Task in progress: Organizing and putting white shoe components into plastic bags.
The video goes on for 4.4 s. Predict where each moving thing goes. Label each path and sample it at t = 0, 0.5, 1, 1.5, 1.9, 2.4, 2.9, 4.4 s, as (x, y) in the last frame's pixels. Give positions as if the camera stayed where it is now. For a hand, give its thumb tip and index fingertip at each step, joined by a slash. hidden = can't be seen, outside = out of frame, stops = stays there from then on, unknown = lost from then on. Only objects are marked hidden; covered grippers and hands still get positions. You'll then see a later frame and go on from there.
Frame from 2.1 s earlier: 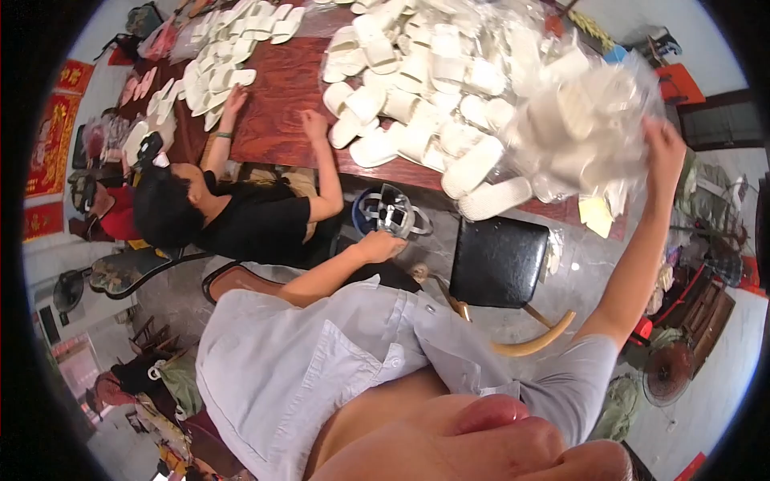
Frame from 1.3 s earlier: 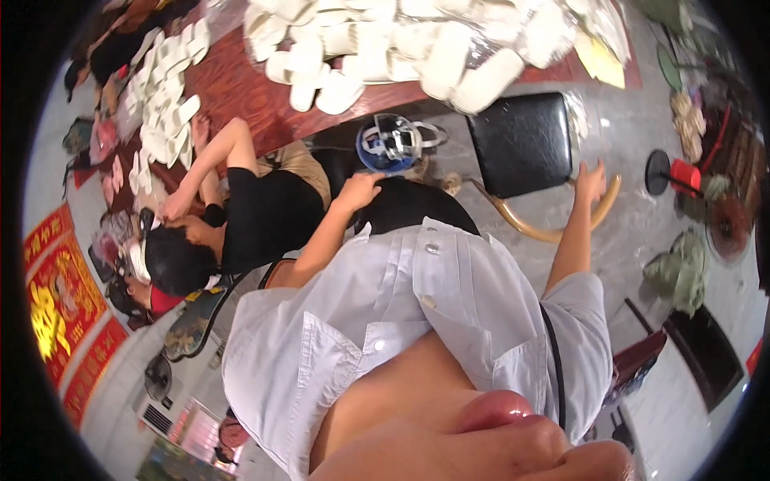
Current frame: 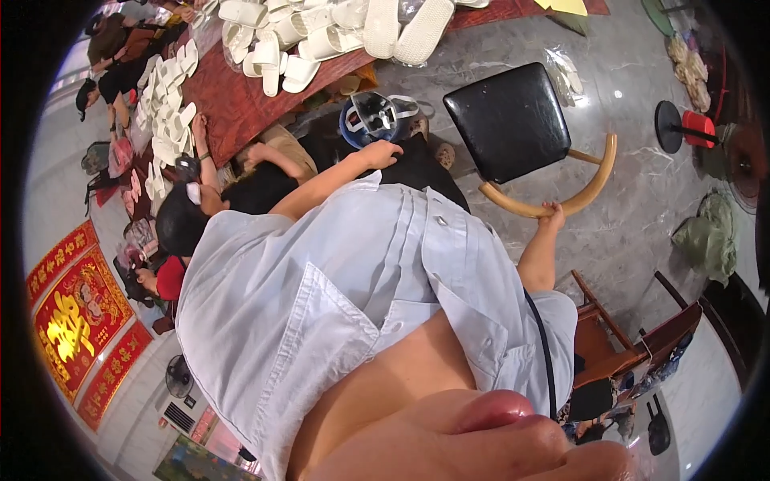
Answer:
black padded chair with wooden backrest: (515, 132) (521, 137) (530, 130) (543, 96) stops
bagged pair of white slippers: (404, 26) (404, 26) (404, 26) (404, 26) (403, 29) outside hidden hidden
left hand: (394, 163)/(401, 154) (373, 144)/(374, 139) (357, 162)/(358, 162) (390, 94)/(387, 99) (385, 78)/(402, 82) outside outside (483, 110)/(477, 111)
right hand: (556, 204)/(556, 204) (564, 209)/(560, 211) (539, 151)/(551, 156) (493, 72)/(500, 65) (437, 60)/(431, 65) outside outside (508, 90)/(501, 93)

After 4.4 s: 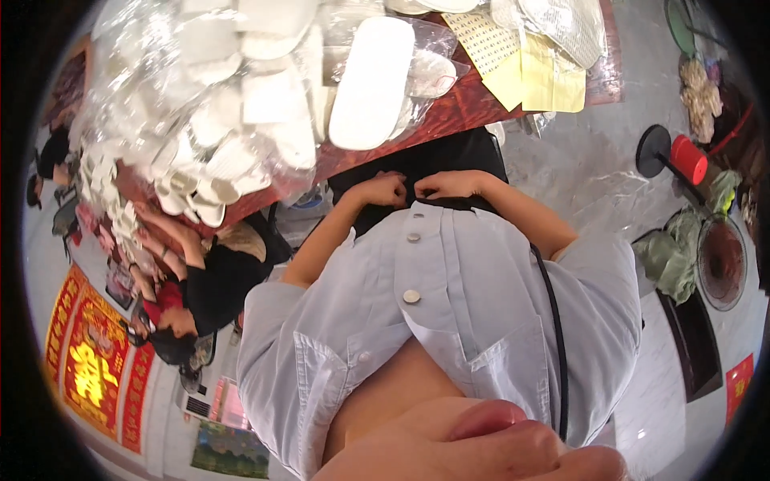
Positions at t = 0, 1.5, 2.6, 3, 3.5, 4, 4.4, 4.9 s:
bagged pair of white slippers: (536, 97) (536, 97) (542, 112) (662, 123) hidden hidden hidden hidden
left hand: (401, 210)/(394, 207) (429, 172)/(428, 160) (429, 159)/(425, 143) (411, 147)/(407, 128) (381, 150)/(373, 131) (350, 167)/(344, 154) (349, 166)/(345, 160) (387, 186)/(387, 181)
right hand: (426, 204)/(420, 199) (467, 126)/(485, 120) (545, 118)/(558, 114) (655, 135)/(670, 140) unknown

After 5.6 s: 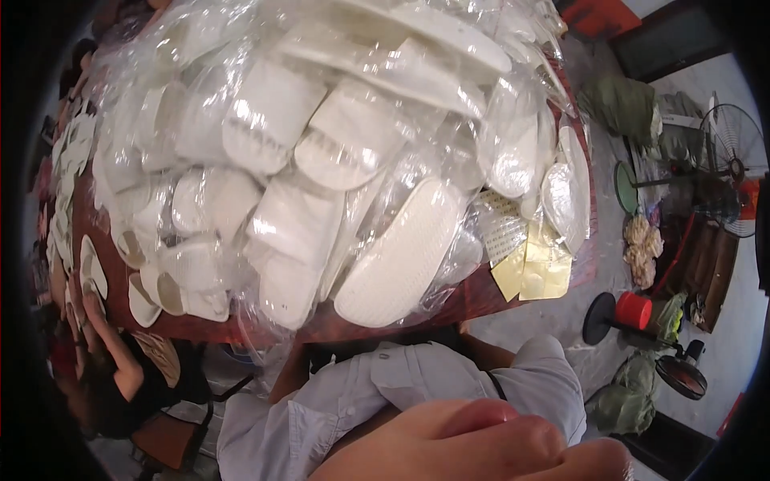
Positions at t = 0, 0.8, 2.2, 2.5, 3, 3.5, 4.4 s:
white slippers in clear wrap: (399, 253) (399, 253) (393, 237) (354, 222) hidden hidden hidden
pair of white slide slippers: hidden (407, 455) (407, 455) (407, 455) (407, 455) (407, 455) (383, 359)
clear plastic bag: hidden hidden outside outside outside outside (384, 397)
plastic-wrapped white slide slipper: (279, 285) (279, 285) (279, 285) (279, 285) (279, 285) (279, 285) (268, 271)
left hand: (315, 292)/(318, 290) (299, 288)/(300, 286) (368, 243)/(398, 226) (343, 216)/(331, 178) (113, 132)/(118, 121) (124, 123)/(123, 116) (303, 256)/(285, 235)
right hand: (525, 309)/(516, 315) (444, 278)/(448, 276) (457, 281)/(450, 266) (446, 292)/(440, 273) (436, 295)/(426, 277) (437, 271)/(437, 241) (464, 212)/(474, 177)

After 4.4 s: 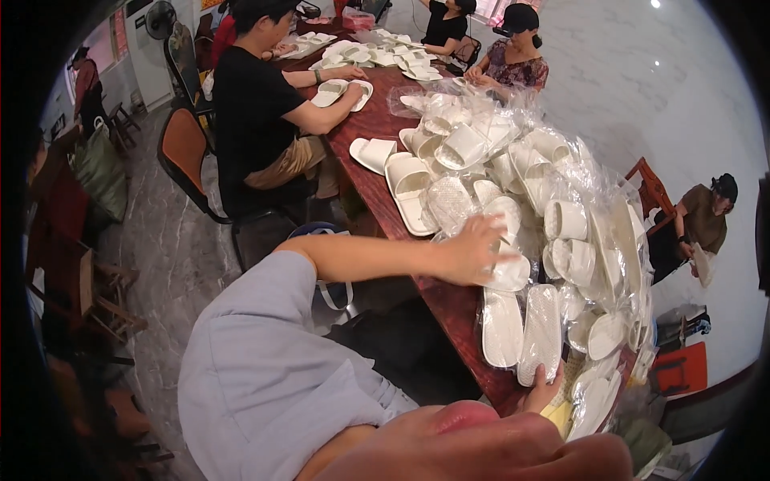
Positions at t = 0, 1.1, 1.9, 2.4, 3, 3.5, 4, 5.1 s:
pair of white slide slippers: (522, 331) (517, 356) (508, 391) (497, 369) (495, 356) (510, 354) (503, 354) (502, 351)
clear plastic bag: (522, 334) (515, 361) (510, 400) (508, 376) (501, 364) (515, 359) (508, 362) (492, 338)
plastic-wrapped white slide slipper: (505, 255) (488, 258) (488, 281) (500, 262) stops
left hand: (491, 280)/(517, 260) (502, 279)/(518, 277) (495, 296)/(508, 282) (468, 315)/(479, 308) (483, 294)/(488, 284) (496, 308)/(512, 294) (493, 309)/(503, 292) (482, 303)/(493, 285)
right hand: (541, 369)/(560, 359) (544, 384)/(557, 376) (499, 351)/(529, 333) (506, 385)/(518, 378) (567, 375)/(568, 374) (551, 375)/(564, 370) (522, 421)/(524, 406) (515, 338)/(501, 329)

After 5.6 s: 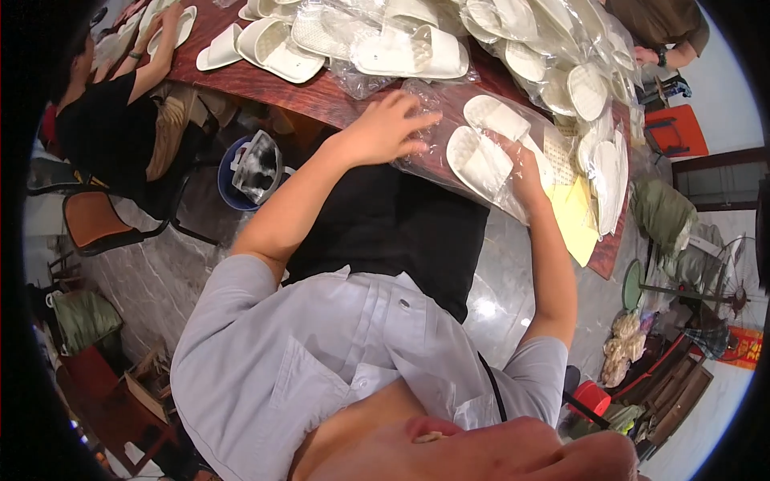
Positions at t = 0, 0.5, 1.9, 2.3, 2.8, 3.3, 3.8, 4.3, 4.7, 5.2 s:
pair of white slide slippers: (498, 154) (498, 158) (481, 151) (496, 162) (485, 144) (517, 165) (518, 163) (615, 186) (417, 110) (487, 130)
clear plastic bag: (469, 144) (457, 144) (453, 112) (472, 126) (439, 146) (452, 146) (454, 148) (459, 149) (494, 176) (439, 148)
left hand: (422, 150)/(438, 118) (425, 68)/(440, 29) unknown
right hand: (503, 157)/(490, 136) (510, 152)/(495, 139) (488, 155)/(478, 135) (504, 166)/(495, 147) (497, 142)/(478, 121) (527, 171)/(518, 150) (525, 169)/(516, 149) (627, 180)/(630, 151) (425, 102)/(404, 87) (493, 127)/(485, 98)

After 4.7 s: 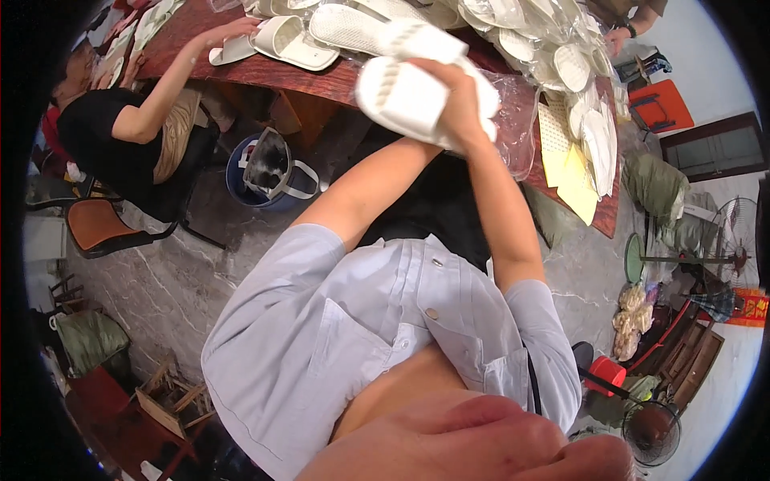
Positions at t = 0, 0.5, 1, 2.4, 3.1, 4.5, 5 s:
pair of white slide slippers: (423, 87) (483, 107) (484, 108) (484, 106) (486, 112) (472, 101) (470, 100)
clear plastic bag: (503, 126) (447, 111) (456, 116) (428, 97) stops
left hand: (499, 116)/(499, 81) (445, 65)/(444, 53) (452, 90)/(455, 72) (433, 31)/(428, 29) (493, 83)/(499, 64) (471, 109)/(485, 92) (474, 114)/(486, 93)
right hand: (431, 80)/(411, 68) (488, 103)/(479, 78) (506, 103)/(506, 74) (499, 107)/(494, 99) (533, 123)/(533, 117) (501, 140)/(505, 137) (502, 144)/(507, 138)

